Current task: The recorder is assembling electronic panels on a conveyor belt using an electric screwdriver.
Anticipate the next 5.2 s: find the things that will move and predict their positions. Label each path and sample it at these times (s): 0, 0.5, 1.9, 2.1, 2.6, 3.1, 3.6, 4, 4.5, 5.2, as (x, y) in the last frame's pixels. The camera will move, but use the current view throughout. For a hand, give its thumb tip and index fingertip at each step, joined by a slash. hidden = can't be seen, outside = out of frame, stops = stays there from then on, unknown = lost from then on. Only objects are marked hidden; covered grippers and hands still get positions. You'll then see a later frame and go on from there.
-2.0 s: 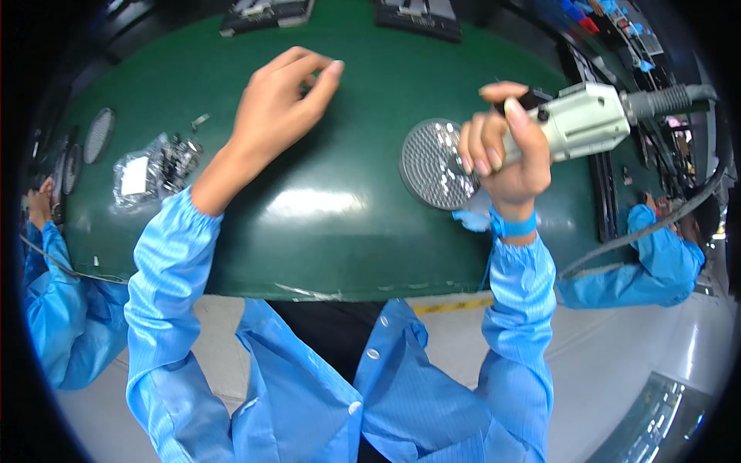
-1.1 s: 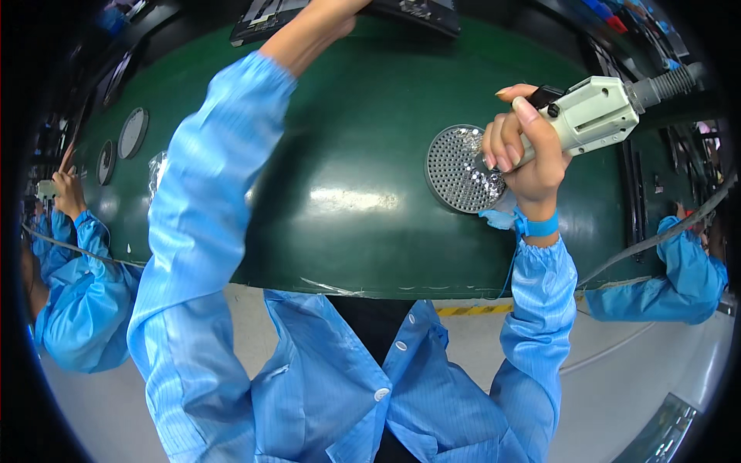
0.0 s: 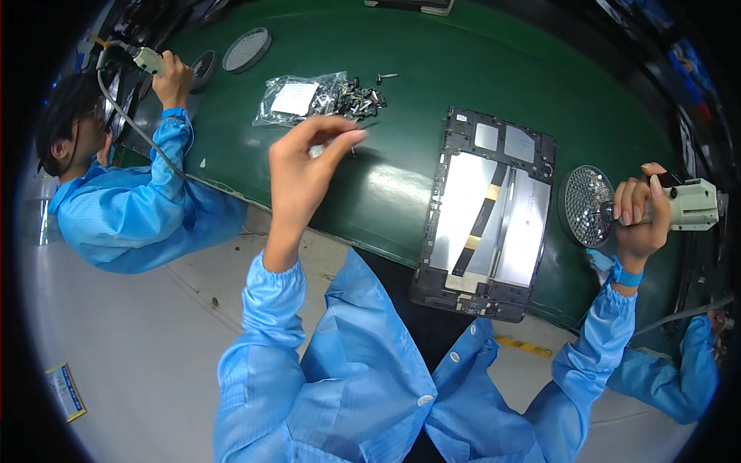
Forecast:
pale green electric screwdriver: (681, 206) (684, 210) (565, 80) (563, 78) (544, 77) (530, 65) (536, 64) (593, 69) (696, 218) (675, 216)
black and silver tablet panel: (489, 214) (489, 214) (486, 243) (483, 243) (476, 242) (474, 242) (467, 237) (492, 244) (537, 63) (531, 35)
small metal bracket: (366, 127) (468, 112) hidden hidden hidden hidden hidden hidden hidden hidden
left hand: (362, 135)/(353, 125) (463, 110)/(454, 110) (477, 137)/(484, 140) unknown
right hand: (659, 184)/(642, 162) (657, 186)/(645, 165) (527, 61)/(494, 61) (529, 61)/(493, 60) (512, 53)/(479, 62) (489, 49)/(475, 80) (482, 51)/(479, 74) (527, 56)/(528, 55) (676, 189)/(671, 173) (641, 193)/(632, 177)

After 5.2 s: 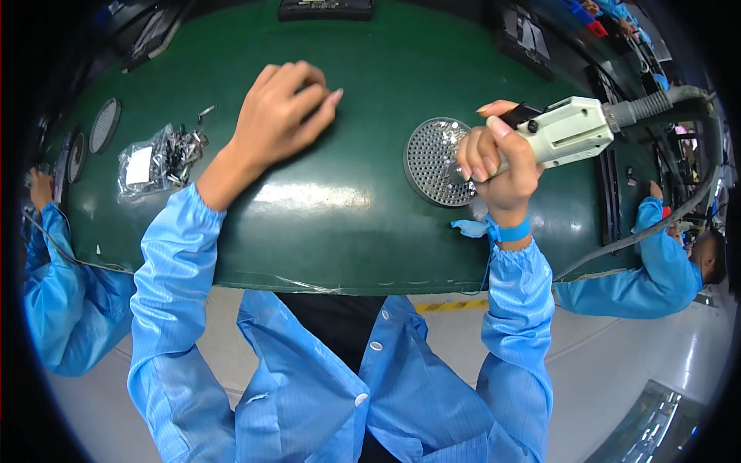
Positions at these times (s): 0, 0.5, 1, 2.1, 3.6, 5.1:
black and silver tablet panel: (527, 39) (527, 39) (527, 39) (527, 39) (527, 39) (306, 154)
left hand: (336, 93)/(320, 95) (324, 114)/(312, 119) (327, 116)/(314, 120) (327, 113)/(314, 118) (318, 90)/(307, 97) (261, 199)/(249, 172)
right hand: (499, 124)/(483, 110) (498, 127)/(472, 108) (499, 128)/(472, 111) (495, 122)/(466, 105) (501, 112)/(476, 85) (516, 108)/(501, 92)

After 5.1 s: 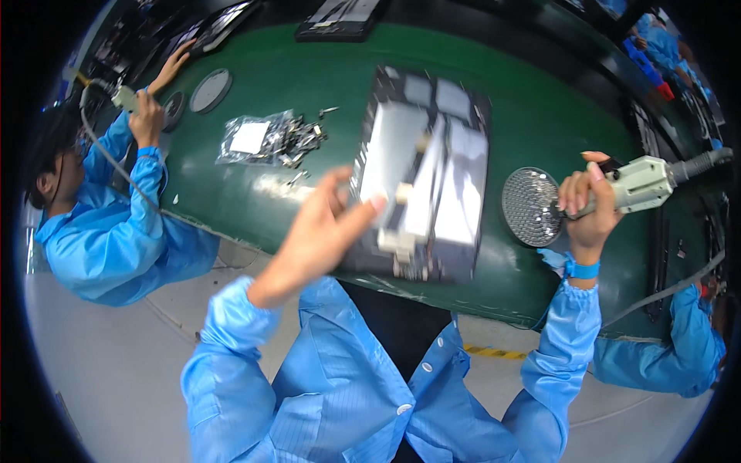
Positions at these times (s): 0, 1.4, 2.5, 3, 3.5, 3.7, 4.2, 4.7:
pale green electric screwdriver: (631, 188) (631, 189) (507, 81) (468, 93) (463, 94) (456, 92) (439, 89) (438, 93)
black and silver tablet panel: (424, 174) (428, 237) (441, 266) (431, 268) (426, 266) stops
small metal bracket: hidden (403, 135) (420, 169) hidden hidden hidden hidden hidden
left hand: (384, 199)/(371, 175) (391, 133)/(393, 127) (407, 167)/(417, 166) stops
right hand: (597, 169)/(587, 154) (599, 171)/(586, 153) (456, 85)/(430, 89) (433, 92)/(409, 95) (440, 90)/(412, 96) unknown

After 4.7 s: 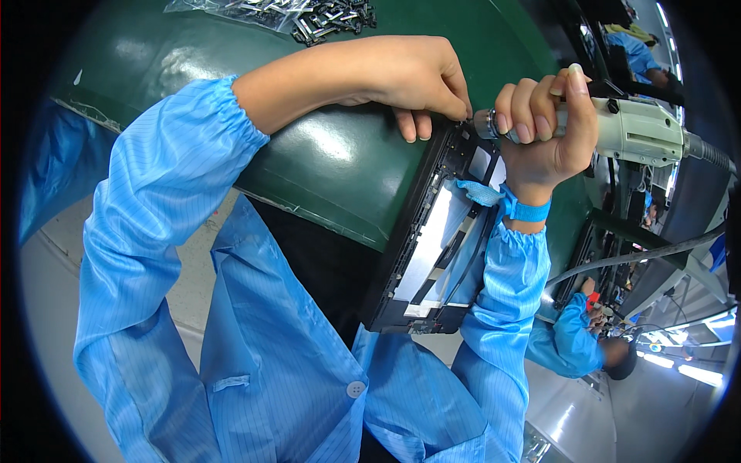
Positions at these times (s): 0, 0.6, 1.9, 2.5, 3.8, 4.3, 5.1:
pale green electric screwdriver: (619, 128) (626, 135) (612, 241) (614, 241) (614, 238) (622, 242) (613, 232)
black and silver tablet panel: (440, 229) (459, 246) (528, 11) hidden hidden outside outside
black and silver tablet panel: hidden hidden (586, 132) (586, 132) (586, 132) (586, 132) (606, 80)
left hand: (467, 116)/(465, 116) (439, 255)/(444, 182) (520, 10)/outside (499, 96)/(493, 87) (501, 95)/(494, 87) (575, 82)/(563, 47) (592, 68)/(578, 61)
right hand: (587, 76)/(559, 112) (578, 74)/(564, 83) (597, 215)/(595, 198) (594, 217)/(592, 198) (594, 213)/(585, 190) (604, 215)/(602, 189) (597, 206)/(599, 189)

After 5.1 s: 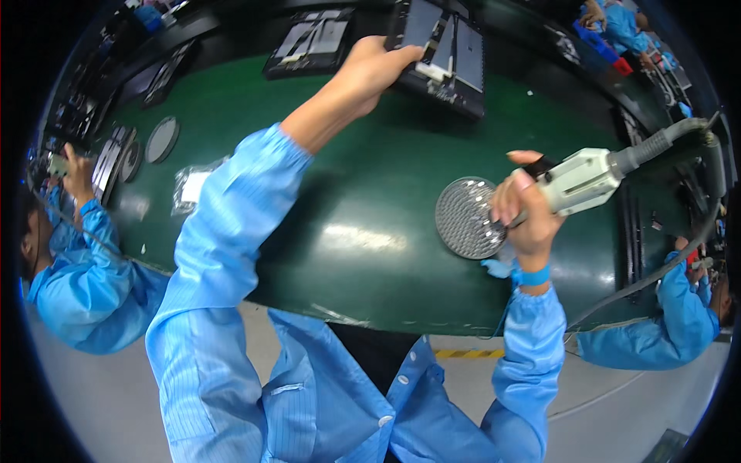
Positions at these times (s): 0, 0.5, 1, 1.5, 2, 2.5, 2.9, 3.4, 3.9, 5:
pale green electric screwdriver: (573, 185) (581, 186) (579, 190) (574, 189) (574, 192) (575, 194) (572, 196) (488, 154) (351, 129) (345, 137)
black and silver tablet panel: (440, 52) (354, 260) (354, 260) (354, 260) (354, 260) (354, 260) (354, 260) (364, 282) (348, 286) (347, 285)
small metal bracket: hidden (229, 254) (229, 254) (258, 262) (305, 169) (320, 167) (322, 174) (338, 199) hidden hidden
left hand: (427, 57)/(425, 62) (301, 285)/(287, 259) (250, 230)/(255, 209) (249, 259)/(253, 247) (297, 173)/(302, 169) (317, 168)/(318, 167) (318, 171)/(318, 169) (336, 195)/(340, 192) (332, 197)/(342, 190) (335, 199)/(345, 187)
right hand: (521, 176)/(517, 156) (544, 174)/(529, 149) (540, 177)/(526, 149) (539, 179)/(523, 150) (534, 182)/(520, 153) (535, 183)/(521, 153) (533, 185)/(519, 154) (439, 153)/(411, 143) (321, 133)/(308, 138) (330, 129)/(310, 132)

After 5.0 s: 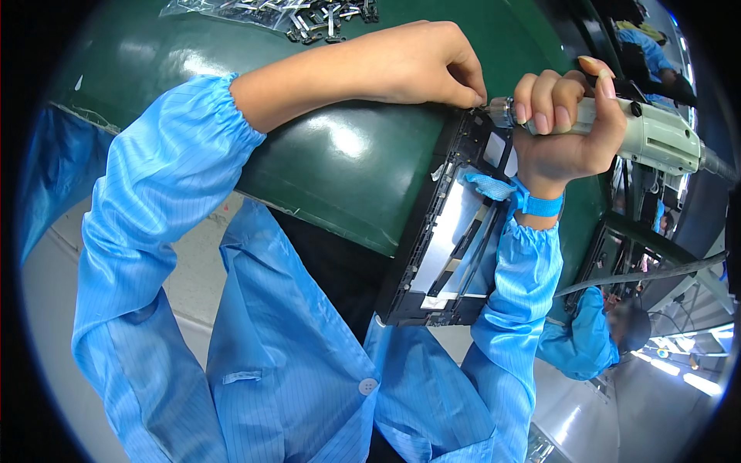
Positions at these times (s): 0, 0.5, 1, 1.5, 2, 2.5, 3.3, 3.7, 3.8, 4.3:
pale green electric screwdriver: (639, 130) (643, 116) (642, 111) (658, 145) (637, 256) (627, 248) (623, 248) (625, 245) (623, 246) (634, 255)
black and silver tablet panel: (455, 222) (451, 224) (459, 222) (474, 224) (569, 79) (549, 10) hidden hidden hidden hidden
left hand: (475, 104)/(476, 94) (475, 104)/(477, 95) (488, 92)/(484, 89) (401, 322)/(423, 275) (476, 49)/(499, 17) outside (506, 72)/(504, 63) (505, 71)/(503, 62) (505, 72)/(502, 63) (512, 73)/(504, 64)
right hand: (617, 92)/(575, 51) (609, 68)/(568, 68) (603, 57)/(563, 66) (631, 95)/(609, 65) (633, 229)/(632, 211) (607, 219)/(603, 204) (599, 222)/(595, 199) (601, 218)/(595, 202) (600, 219)/(593, 201) (610, 227)/(610, 199)

